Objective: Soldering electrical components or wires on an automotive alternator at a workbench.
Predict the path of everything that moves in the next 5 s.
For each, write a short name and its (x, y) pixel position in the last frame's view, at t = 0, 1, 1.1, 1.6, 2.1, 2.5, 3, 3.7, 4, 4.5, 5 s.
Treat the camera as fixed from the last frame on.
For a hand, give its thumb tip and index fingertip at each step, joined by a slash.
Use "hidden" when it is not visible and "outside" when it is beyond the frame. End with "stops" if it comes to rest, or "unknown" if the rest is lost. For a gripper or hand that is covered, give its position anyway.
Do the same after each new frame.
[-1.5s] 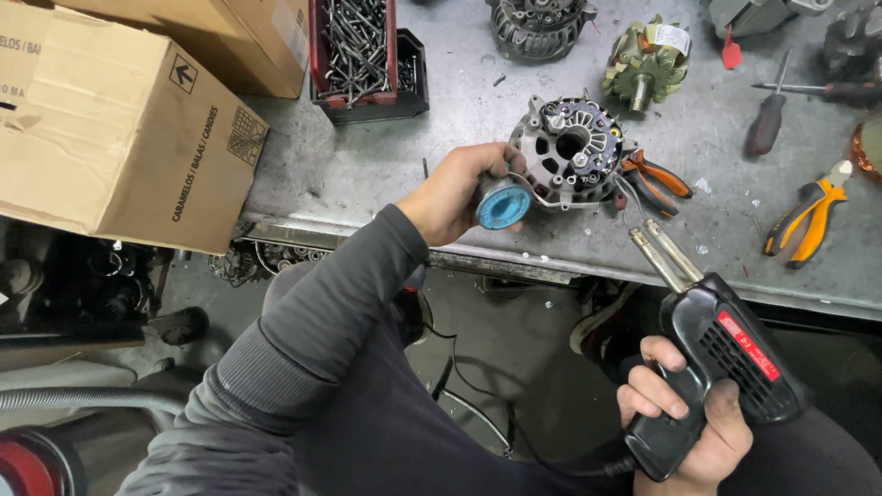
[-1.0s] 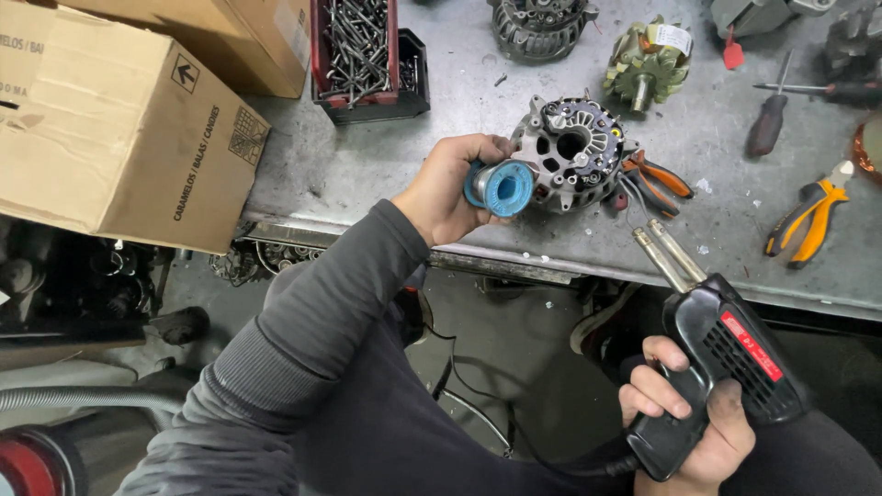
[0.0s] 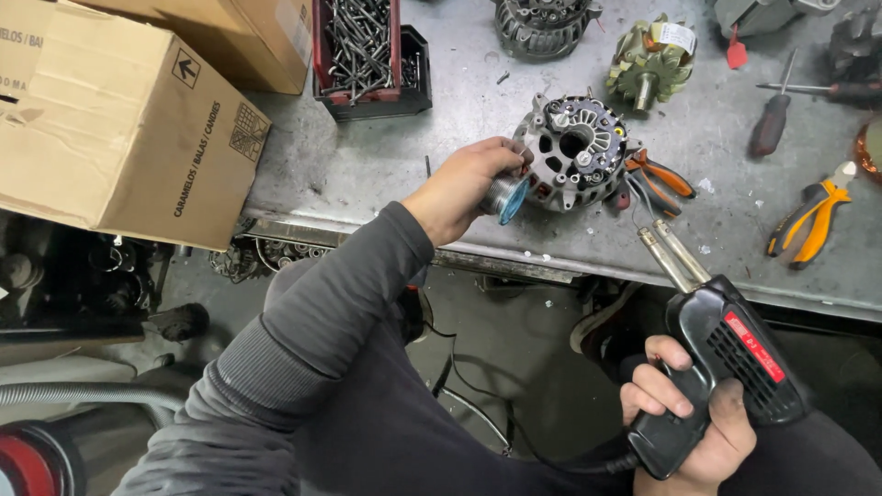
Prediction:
black soldering gun: (721, 354) (714, 350) (707, 347) (700, 343) (699, 339) (696, 338) stops
blue spool of solder wire: (506, 198) hidden hidden hidden hidden hidden hidden (524, 190) (526, 190) hidden hidden
left hand: (519, 156)/(530, 163) (526, 175)/(516, 174) (531, 186)/(518, 187) (543, 199)/(529, 202) (550, 200)/(536, 202) (547, 197)/(531, 202) (547, 197)/(532, 204) (546, 191)/(527, 180) (546, 189)/(533, 182) stops
right hand: (740, 391)/(695, 339) (728, 385)/(688, 337) (715, 381)/(681, 336) (696, 373)/(666, 332) (690, 370)/(661, 329) (690, 369)/(661, 329) (688, 367)/(660, 327) stops

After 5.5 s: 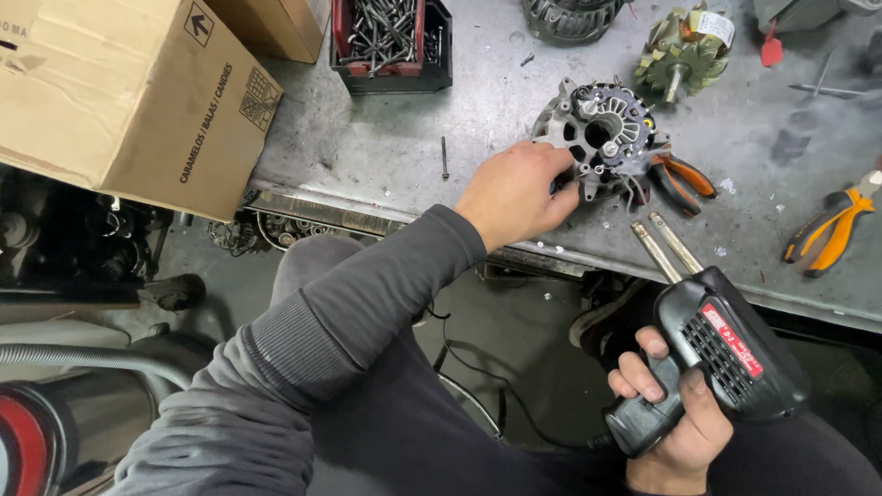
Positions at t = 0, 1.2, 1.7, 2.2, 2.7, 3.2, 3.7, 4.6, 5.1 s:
black soldering gun: (710, 344) (705, 342) (705, 342) (703, 340) (698, 344) stops
right hand: (699, 377)/(678, 335) (689, 375)/(669, 332) (695, 373)/(671, 332) (691, 374)/(669, 334) (669, 374)/(657, 322) (653, 376)/(655, 318) (659, 378)/(656, 320) stops

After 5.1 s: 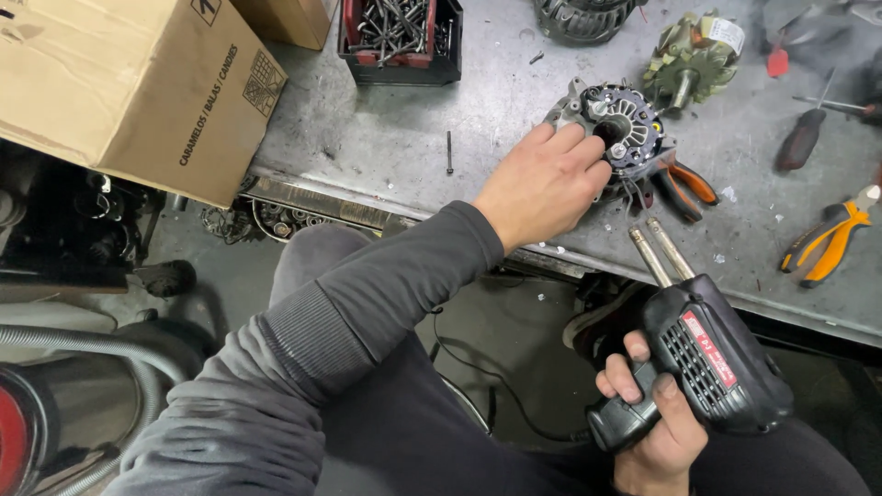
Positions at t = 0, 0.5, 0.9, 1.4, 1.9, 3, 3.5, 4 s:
black soldering gun: (697, 351) (700, 351) (698, 350) (698, 350) (700, 352) (729, 377) (725, 372) (708, 362)
alternator housing with rectifier: (605, 139) (605, 139) (605, 139) (605, 139) (605, 139) (605, 139) (600, 143) (581, 138)
left hand: (585, 188)/(581, 185) (583, 185)/(583, 180) (588, 188)/(584, 179) (592, 186)/(585, 182) (593, 188)/(589, 181) (568, 236)/(595, 204) (557, 228)/(591, 208) (500, 134)/(505, 132)
right hand: (664, 380)/(658, 324) (668, 379)/(659, 329) (667, 380)/(657, 336) (668, 379)/(657, 333) (669, 379)/(656, 336) (715, 409)/(674, 366) (716, 404)/(666, 356) (696, 398)/(667, 340)

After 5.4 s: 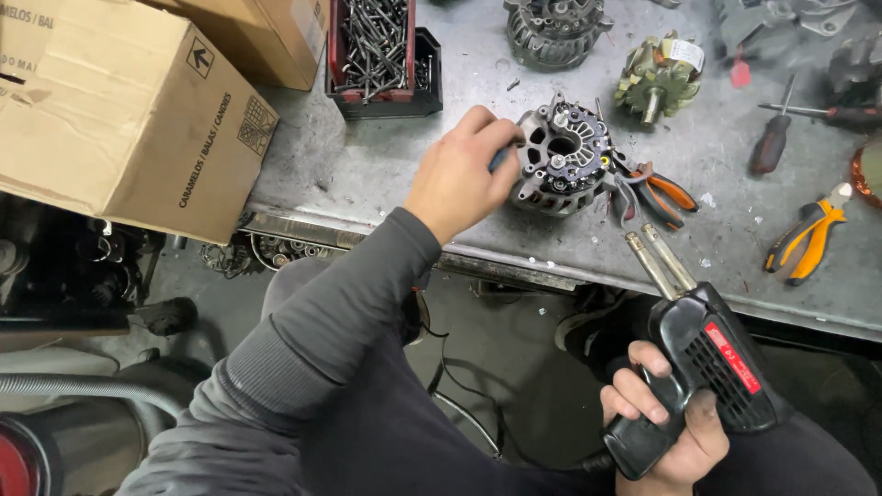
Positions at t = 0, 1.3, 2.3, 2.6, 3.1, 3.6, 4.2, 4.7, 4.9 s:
black soldering gun: (704, 360) (674, 350) stops
blue spool of solder wire: (498, 160) (536, 182) (538, 182) (541, 179) (540, 181) (542, 182) (546, 185) hidden hidden
left hand: (511, 150)/(522, 133) (546, 182)/(546, 156) (547, 181)/(548, 152) (551, 183)/(550, 153) (550, 183)/(549, 153) (552, 184)/(549, 156) (553, 187)/(555, 155) (559, 191)/(560, 162) (557, 190)/(565, 163)
right hand: (716, 403)/(679, 348) (656, 382)/(635, 335) (656, 383)/(635, 339) (656, 383)/(636, 339) (657, 385)/(638, 337) (652, 379)/(635, 330) (650, 381)/(634, 341) stops

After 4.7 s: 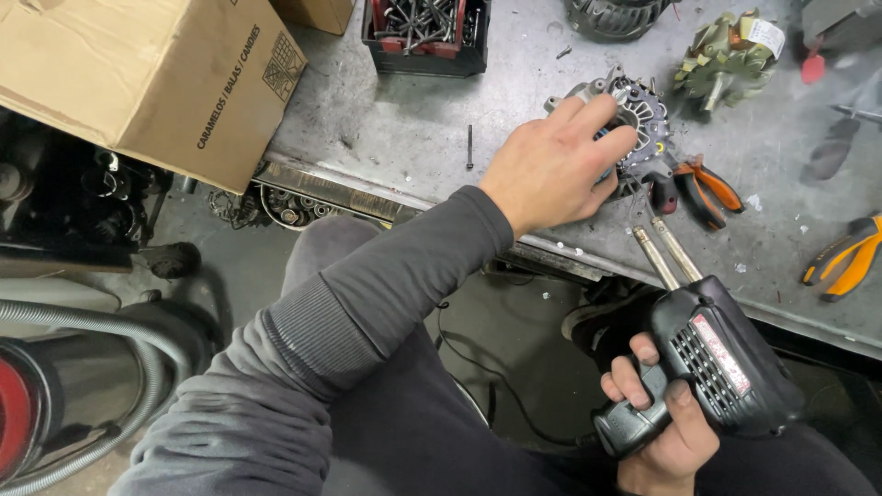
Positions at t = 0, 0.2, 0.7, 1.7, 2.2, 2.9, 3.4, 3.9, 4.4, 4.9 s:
left hand: (611, 176)/(619, 144) (609, 175)/(625, 145) (609, 178)/(625, 144) (610, 179)/(629, 149) (611, 176)/(625, 147) (595, 159)/(572, 151) stops

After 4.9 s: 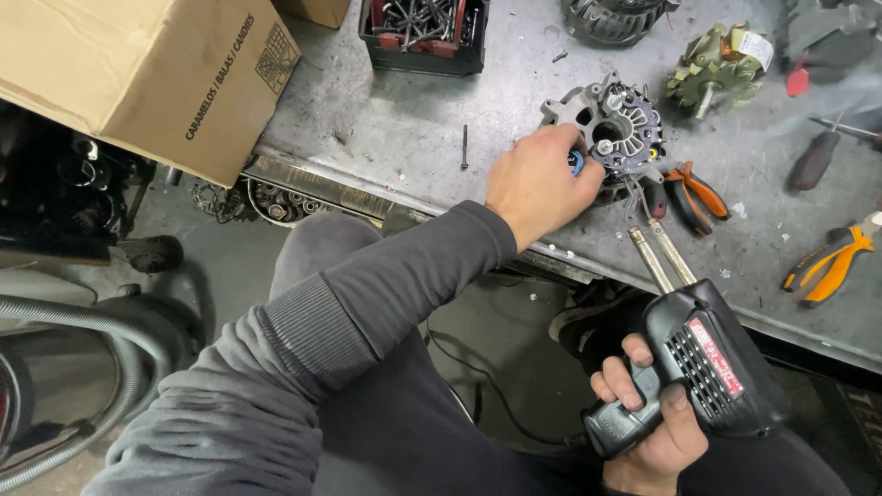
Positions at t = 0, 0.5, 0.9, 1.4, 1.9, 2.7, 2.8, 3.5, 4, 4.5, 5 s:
blue spool of solder wire: (573, 163) (580, 163) (583, 167) (585, 167) (585, 167) (586, 165) (585, 165) (588, 166) (583, 165) (589, 165) (580, 191)
left hand: (595, 161)/(571, 155) (598, 161)/(580, 147) (599, 165)/(582, 150) (601, 166)/(583, 151) (600, 166)/(584, 151) (603, 165)/(589, 145) (604, 164)/(591, 144) (602, 168)/(586, 150) (600, 166)/(582, 149) (604, 166)/(592, 143) (592, 194)/(583, 173)
right hand: (679, 389)/(657, 344) (681, 392)/(660, 345) (672, 388)/(656, 345) (676, 390)/(657, 345) (680, 390)/(655, 346) (678, 392)/(657, 345) (682, 393)/(657, 345) (677, 383)/(653, 341) (678, 386)/(655, 342) (681, 386)/(657, 343) (707, 407)/(678, 351)

